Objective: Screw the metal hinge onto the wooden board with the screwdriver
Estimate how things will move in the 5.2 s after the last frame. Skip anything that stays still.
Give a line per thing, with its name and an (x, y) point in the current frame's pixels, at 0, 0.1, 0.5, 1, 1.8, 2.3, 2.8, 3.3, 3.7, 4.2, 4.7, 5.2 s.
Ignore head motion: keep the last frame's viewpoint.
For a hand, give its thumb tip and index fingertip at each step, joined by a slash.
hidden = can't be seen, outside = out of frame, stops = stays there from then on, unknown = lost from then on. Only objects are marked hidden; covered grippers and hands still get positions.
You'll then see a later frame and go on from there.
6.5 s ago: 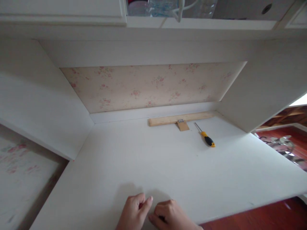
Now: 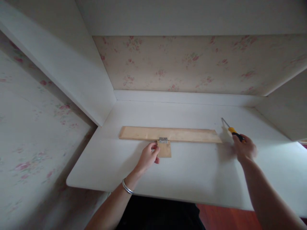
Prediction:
yellow and black screwdriver: (233, 132) (237, 133) (215, 150) (182, 134) (182, 128) (180, 126) (173, 123) (170, 125) (169, 124) (171, 125) (170, 124) (170, 121)
left hand: (160, 148)/(159, 145) (160, 147)/(160, 146) (161, 148)/(159, 146) (160, 147)/(159, 147) (160, 146)/(160, 149) (161, 146)/(160, 148) (160, 148)/(160, 147) (159, 150)/(159, 147) (159, 150)/(159, 148) (160, 147)/(162, 153) (159, 138)/(160, 141) (161, 141)/(161, 147)
right hand: (234, 136)/(239, 135) (241, 136)/(248, 136) (241, 145)/(233, 143) (194, 132)/(195, 128) (191, 125)/(191, 122) (184, 123)/(185, 119) (170, 116)/(176, 116) (169, 118)/(174, 116) (166, 115)/(174, 115) (167, 117)/(175, 117) (170, 111)/(178, 114) (170, 118)/(169, 117)

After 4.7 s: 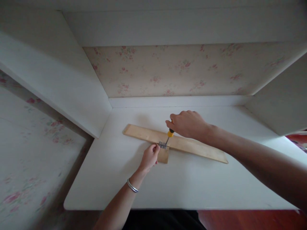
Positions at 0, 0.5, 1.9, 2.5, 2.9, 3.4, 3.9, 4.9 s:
yellow and black screwdriver: (170, 134) (170, 132) (173, 136) (176, 140) (177, 138) (174, 137) stops
left hand: (159, 146)/(160, 149) (161, 150)/(162, 155) (163, 156)/(163, 156) (163, 158)/(163, 157) (164, 157)/(164, 157) (163, 157)/(164, 157) (163, 157)/(163, 156) (162, 156)/(163, 154)
right hand: (169, 121)/(176, 123) (170, 129)/(168, 127) (172, 132)/(173, 122) (174, 130)/(183, 125) (174, 129)/(184, 125) (170, 128)/(178, 124) (174, 133)/(174, 125) (172, 129)/(177, 124)

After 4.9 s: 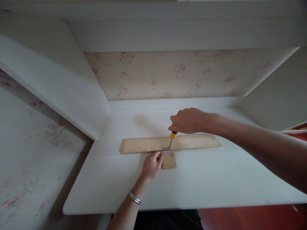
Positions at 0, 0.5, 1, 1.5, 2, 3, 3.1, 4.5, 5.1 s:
right hand: (171, 129)/(176, 124) (175, 134)/(171, 125) (169, 128)/(176, 122) (171, 127)/(176, 124) (174, 133)/(171, 127) (173, 129)/(173, 125) (173, 131)/(171, 125) (171, 131)/(171, 123) (173, 133)/(169, 124)

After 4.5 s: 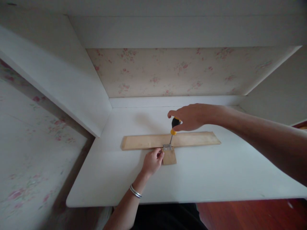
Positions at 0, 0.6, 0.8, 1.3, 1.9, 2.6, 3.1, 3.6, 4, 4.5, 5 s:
wooden board with hinged block: (171, 141) (171, 141) (171, 140) (172, 140) (171, 140) (171, 141) (171, 140) (173, 135) (174, 132) stops
yellow and black screwdriver: (174, 131) (174, 131) (175, 131) (175, 130) (173, 129) (173, 131) (174, 129) (174, 122) (177, 118) (179, 121) (179, 120)
left hand: (163, 153)/(163, 151) (163, 153)/(163, 151) (163, 153)/(163, 151) (163, 153)/(164, 151) (163, 153)/(163, 151) (163, 153)/(163, 152) (163, 153)/(163, 152) (165, 146)/(166, 145) (166, 142)/(165, 143) (170, 136)/(170, 137) (172, 140)/(169, 135)
right hand: (172, 127)/(172, 119) (174, 129)/(170, 120) (171, 125)/(176, 121) (174, 125)/(177, 122) (171, 126)/(172, 119) (171, 127)/(173, 119) (171, 124)/(175, 120) (173, 118)/(171, 112) (179, 113)/(177, 113) (189, 113)/(181, 118) (179, 116)/(178, 112)

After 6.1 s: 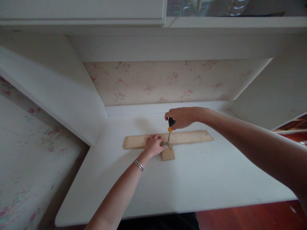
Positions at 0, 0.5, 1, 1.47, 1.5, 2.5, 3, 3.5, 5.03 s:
yellow and black screwdriver: (170, 128) (171, 126) (192, 129) (200, 154) (199, 155) (197, 156) (196, 156) (203, 158) (169, 135)
small metal screw: (168, 143) (167, 143) hidden hidden hidden hidden hidden hidden (115, 130)
left hand: (167, 148)/(164, 141) (167, 147)/(164, 141) (168, 141)/(171, 141) (169, 142)/(168, 145) (169, 142)/(168, 145) (149, 127)/(147, 129) (117, 131)/(115, 134) (116, 131)/(115, 132) (164, 148)/(164, 150)
right hand: (170, 127)/(169, 122) (178, 120)/(171, 124) (199, 131)/(198, 125) (209, 158)/(210, 155) (208, 159)/(209, 156) (207, 159)/(206, 158) (205, 160)/(205, 159) (218, 156)/(212, 157) (169, 132)/(175, 130)

